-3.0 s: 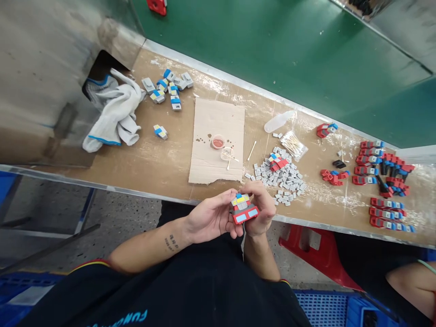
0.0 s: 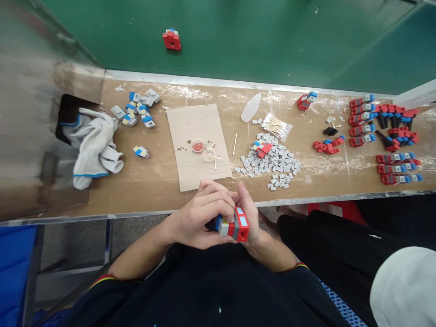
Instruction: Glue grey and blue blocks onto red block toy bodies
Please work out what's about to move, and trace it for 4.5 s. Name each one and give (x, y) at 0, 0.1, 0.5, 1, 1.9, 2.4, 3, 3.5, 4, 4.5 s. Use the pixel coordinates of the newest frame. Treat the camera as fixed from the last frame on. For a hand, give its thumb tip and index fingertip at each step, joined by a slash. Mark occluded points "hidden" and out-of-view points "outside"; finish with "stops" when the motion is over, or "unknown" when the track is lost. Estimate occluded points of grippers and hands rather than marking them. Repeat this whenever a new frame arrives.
red toy body with grey and blue block: (233, 225) (233, 225) (234, 227) (236, 227) (225, 245) (241, 238) (251, 236) (254, 272) outside (285, 53)
right hand: (239, 177)/(218, 210) (239, 177)/(218, 210) (238, 180)/(228, 218) unknown

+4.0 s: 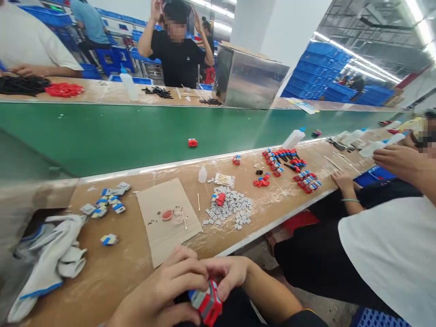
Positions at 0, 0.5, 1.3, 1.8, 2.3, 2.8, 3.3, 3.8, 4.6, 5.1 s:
red toy body with grey and blue block: (206, 302) (217, 149) (251, 142) stops
red toy body with grey and blue block: (219, 198) (219, 198) (219, 198) (209, 235) (198, 250) (197, 252) (195, 254) (200, 254) (195, 259) (190, 260)
left hand: (206, 307)/(206, 288) (142, 260)/(149, 261) (166, 257)/(170, 258) (213, 251)/(202, 226) (204, 257)/(198, 233) (206, 266)/(198, 234) (204, 268)/(193, 239) (205, 268)/(197, 244) (196, 279)/(193, 252) unknown
right hand: (221, 307)/(197, 283) (209, 151)/(213, 147) (218, 208)/(217, 193) (213, 247)/(215, 234) (211, 261)/(197, 235) (202, 275)/(195, 237) (202, 274)/(192, 241) (190, 287)/(191, 243) (178, 286)/(184, 249) (176, 286)/(181, 249)

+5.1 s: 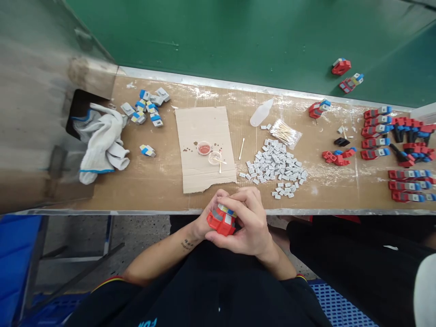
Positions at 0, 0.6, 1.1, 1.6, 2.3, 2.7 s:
red toy body with grey and blue block: (222, 219) (222, 209) (214, 206) (209, 205) (228, 197) (308, 154)
right hand: (201, 233)/(214, 200) (207, 223)/(217, 191) (202, 221)/(210, 189) (202, 227)/(209, 192) (225, 214)/(229, 180) (298, 153)/(312, 144)

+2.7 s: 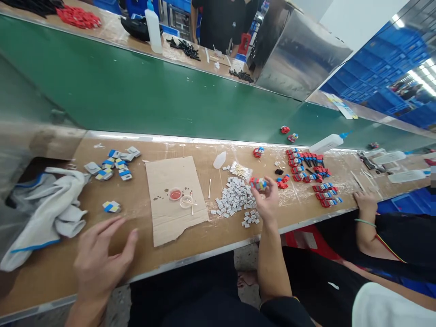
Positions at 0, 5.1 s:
red toy body with grey and blue block: (260, 184) (262, 175)
left hand: (136, 225)/(128, 217) (66, 307)/(93, 270)
right hand: (253, 185)/(261, 177) (196, 206)/(196, 199)

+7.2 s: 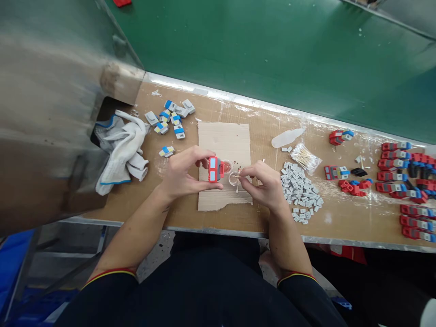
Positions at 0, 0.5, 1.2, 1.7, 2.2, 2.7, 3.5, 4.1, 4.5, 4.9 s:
red toy body with blue windows: (216, 169) (217, 171) (225, 187) (225, 188) (226, 188) (226, 187) (209, 171) (210, 160) (226, 182) (227, 184)
cotton swab: (238, 182) (238, 181) (245, 190) (242, 191) (242, 192) (243, 191) (244, 183) (244, 183) hidden hidden
left hand: (226, 190)/(217, 161) (225, 193)/(220, 164) (231, 210)/(234, 178) (234, 211)/(234, 177) (235, 210)/(235, 177) (234, 211)/(234, 178) (216, 194)/(214, 154) (215, 178)/(217, 143) (231, 202)/(236, 168) (230, 199)/(241, 170)
right hand: (239, 175)/(236, 180) (237, 176)/(233, 182) (254, 189)/(257, 195) (249, 190)/(252, 197) (248, 192)/(252, 199) (248, 191)/(250, 197) (276, 174)/(272, 163) (284, 164)/(283, 166) (251, 189)/(245, 191) (240, 191)/(231, 197)

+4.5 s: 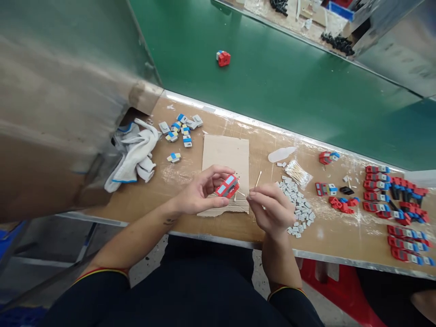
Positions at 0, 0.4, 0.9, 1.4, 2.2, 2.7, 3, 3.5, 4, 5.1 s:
red toy body with blue windows: (228, 187) (229, 188) (228, 190) (225, 203) (230, 201) (230, 202) (232, 205) (232, 203) (238, 203) (238, 199)
small flat grey block: (243, 193) (237, 196) (233, 196) (228, 210) (230, 206) hidden hidden hidden hidden hidden
left hand: (230, 205)/(237, 175) (230, 203)/(241, 178) (235, 209)/(237, 185) (228, 222)/(234, 198) (228, 228)/(239, 194) (231, 221)/(234, 214) (231, 222)/(232, 214) (234, 221)/(237, 215) (230, 204)/(232, 205) (231, 203)/(230, 205)
right hand: (249, 195)/(244, 195) (239, 197)/(231, 200) (236, 200)/(227, 203) (232, 212)/(232, 203) (229, 207)/(229, 207) (229, 208)/(229, 205) (227, 213)/(233, 211) (229, 211)/(232, 210) (230, 211)/(241, 194) (231, 208)/(245, 198)

